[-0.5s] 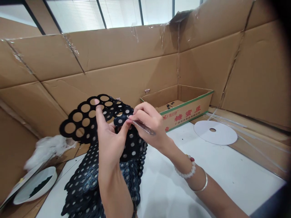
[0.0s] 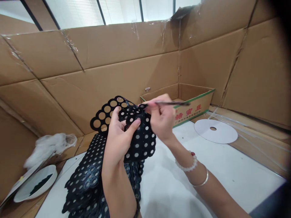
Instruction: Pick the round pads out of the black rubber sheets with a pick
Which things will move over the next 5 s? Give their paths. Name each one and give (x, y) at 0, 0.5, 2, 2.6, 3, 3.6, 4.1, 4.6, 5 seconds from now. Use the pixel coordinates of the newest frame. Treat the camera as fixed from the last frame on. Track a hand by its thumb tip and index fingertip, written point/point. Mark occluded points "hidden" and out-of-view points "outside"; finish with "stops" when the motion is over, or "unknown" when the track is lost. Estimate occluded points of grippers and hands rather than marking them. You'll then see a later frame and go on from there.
metal pick: (166, 104) (165, 98) (144, 124) (154, 129) (175, 93) (157, 97) (146, 125) (144, 129) (140, 130)
black perforated rubber sheet: (134, 127) (132, 137) (128, 131) (135, 129) (147, 129) (141, 131) (129, 132) (127, 131) (128, 128)
left hand: (142, 118)/(124, 105) (134, 134)/(126, 132) (133, 119)/(125, 113) (141, 119)/(134, 108) (151, 124)/(145, 108) (136, 117)/(139, 114) (125, 116)/(120, 108) (125, 115)/(118, 107) (126, 116)/(122, 105)
right hand: (153, 100)/(149, 106) (156, 100)/(157, 101) (133, 118)/(131, 125) (139, 120)/(134, 124) (162, 91)/(163, 95) (145, 98)/(145, 100) (130, 123)/(136, 129) (128, 123)/(132, 130) (130, 118)/(132, 128)

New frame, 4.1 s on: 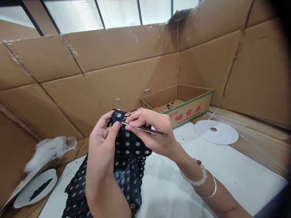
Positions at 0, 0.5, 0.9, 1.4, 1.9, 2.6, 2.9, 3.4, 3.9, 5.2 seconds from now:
metal pick: (145, 129) (142, 133) (139, 134) (144, 125) (157, 111) (168, 99) (248, 81) (170, 94) (155, 136) (147, 133)
black perforated rubber sheet: (127, 136) (125, 136) (127, 132) (130, 131) (136, 132) (140, 144) (132, 144) (126, 127) (122, 132) (126, 131)
small black round pad: hidden hidden hidden hidden (133, 112) (139, 114) (195, 81) hidden hidden hidden
left hand: (123, 120)/(119, 111) (124, 119)/(117, 111) (124, 120)/(120, 109) (129, 120)/(126, 107) (132, 119)/(130, 106) (131, 129)/(134, 115) (128, 132)/(130, 116) (125, 124)/(109, 106) (123, 127)/(94, 103) (135, 137)/(124, 107)
right hand: (128, 127)/(134, 133) (126, 127)/(131, 134) (128, 122)/(130, 132) (131, 119)/(132, 125) (142, 109)/(135, 115) (148, 103)/(153, 108) (213, 74)/(217, 84) (160, 95)/(161, 97) (134, 136)/(141, 137) (135, 131)/(144, 142)

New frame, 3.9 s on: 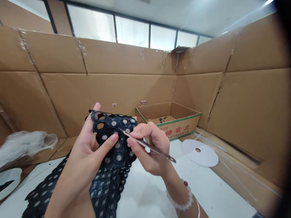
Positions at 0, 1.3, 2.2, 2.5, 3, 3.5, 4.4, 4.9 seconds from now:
metal pick: (146, 145) (138, 142) (162, 168) (200, 117) (183, 112) (166, 125) (156, 133) (141, 143)
black perforated rubber sheet: (116, 136) (120, 136) (129, 135) (135, 146) (101, 141) (121, 136) (126, 134) (119, 130)
left hand: (119, 132)/(97, 105) (126, 144)/(123, 114) (142, 142)/(121, 108) (133, 146)/(118, 112) (110, 126)/(80, 106) (132, 136)/(114, 114) (134, 135)/(123, 115) (131, 134)/(113, 105)
right hand: (128, 142)/(134, 143) (128, 138)/(134, 150) (147, 145)/(140, 149) (191, 110)/(188, 117) (175, 108)/(172, 109) (149, 123)/(145, 126) (139, 134)/(143, 137) (135, 132)/(132, 143)

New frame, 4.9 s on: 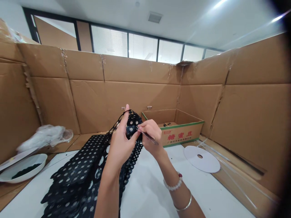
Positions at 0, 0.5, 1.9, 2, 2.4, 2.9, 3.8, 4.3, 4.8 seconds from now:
metal pick: (148, 136) (146, 130) hidden hidden (169, 115) (185, 125) (173, 120) (175, 122) (168, 127)
black perforated rubber sheet: (131, 124) (131, 126) (133, 134) (132, 139) (135, 156) (156, 139) (153, 135) stops
left hand: (140, 129)/(128, 105) (138, 130)/(128, 108) (134, 134)/(132, 131) (131, 139)/(129, 135) (134, 157)/(138, 151) (152, 128)/(153, 122) (148, 124)/(150, 126) (151, 131)/(152, 123) (152, 132)/(149, 124)

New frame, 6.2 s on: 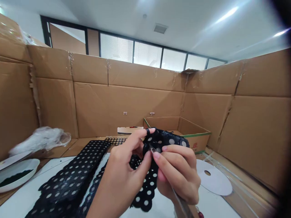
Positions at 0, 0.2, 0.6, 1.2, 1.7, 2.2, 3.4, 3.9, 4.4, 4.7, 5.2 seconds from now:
metal pick: (173, 188) (161, 181) (157, 172) (153, 146) (146, 147) (157, 146) hidden (169, 129) (171, 153) (166, 160) (158, 171)
black perforated rubber sheet: (160, 142) (157, 140) (157, 139) (141, 137) (133, 141) (140, 138) (118, 138) (127, 140) (140, 141) (135, 141) (136, 138)
left hand: (152, 149)/(154, 130) (149, 146)/(154, 131) (151, 145)/(155, 133) (141, 137)/(140, 126) (137, 139)/(134, 129) (146, 139)/(142, 130) (119, 133)/(112, 123) (132, 142)/(122, 124) (142, 142)/(130, 122) (141, 144)/(127, 123) (144, 146)/(129, 121)
right hand: (160, 166)/(149, 159) (152, 161)/(144, 161) (149, 154)/(143, 155) (144, 139)/(141, 139) (136, 140)/(133, 141) (148, 138)/(143, 136) unknown

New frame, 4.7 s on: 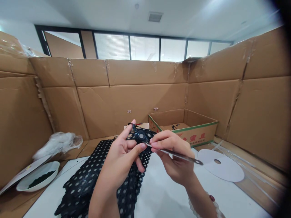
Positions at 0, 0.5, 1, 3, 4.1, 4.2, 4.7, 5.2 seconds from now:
metal pick: (174, 153) (168, 164) (167, 161) (238, 129) (168, 136) (168, 138) (167, 139) (167, 153)
black perforated rubber sheet: (142, 138) (143, 135) (140, 135) (141, 132) (144, 133) (144, 133) (143, 133) (143, 131)
small black round pad: (141, 137) (144, 140) (141, 141) (213, 112) hidden hidden hidden hidden
left hand: (148, 140)/(132, 121) (151, 141)/(134, 119) (147, 139)/(133, 119) (145, 135)/(130, 118) (148, 135)/(136, 118) (150, 135)/(137, 117) (150, 135)/(137, 117) (149, 135)/(134, 115)
right hand: (153, 147)/(152, 151) (156, 147)/(149, 150) (153, 146)/(148, 152) (225, 115)/(208, 117) (155, 134)/(155, 135) (155, 135)/(155, 137) (156, 138)/(157, 139) (156, 139)/(153, 146)

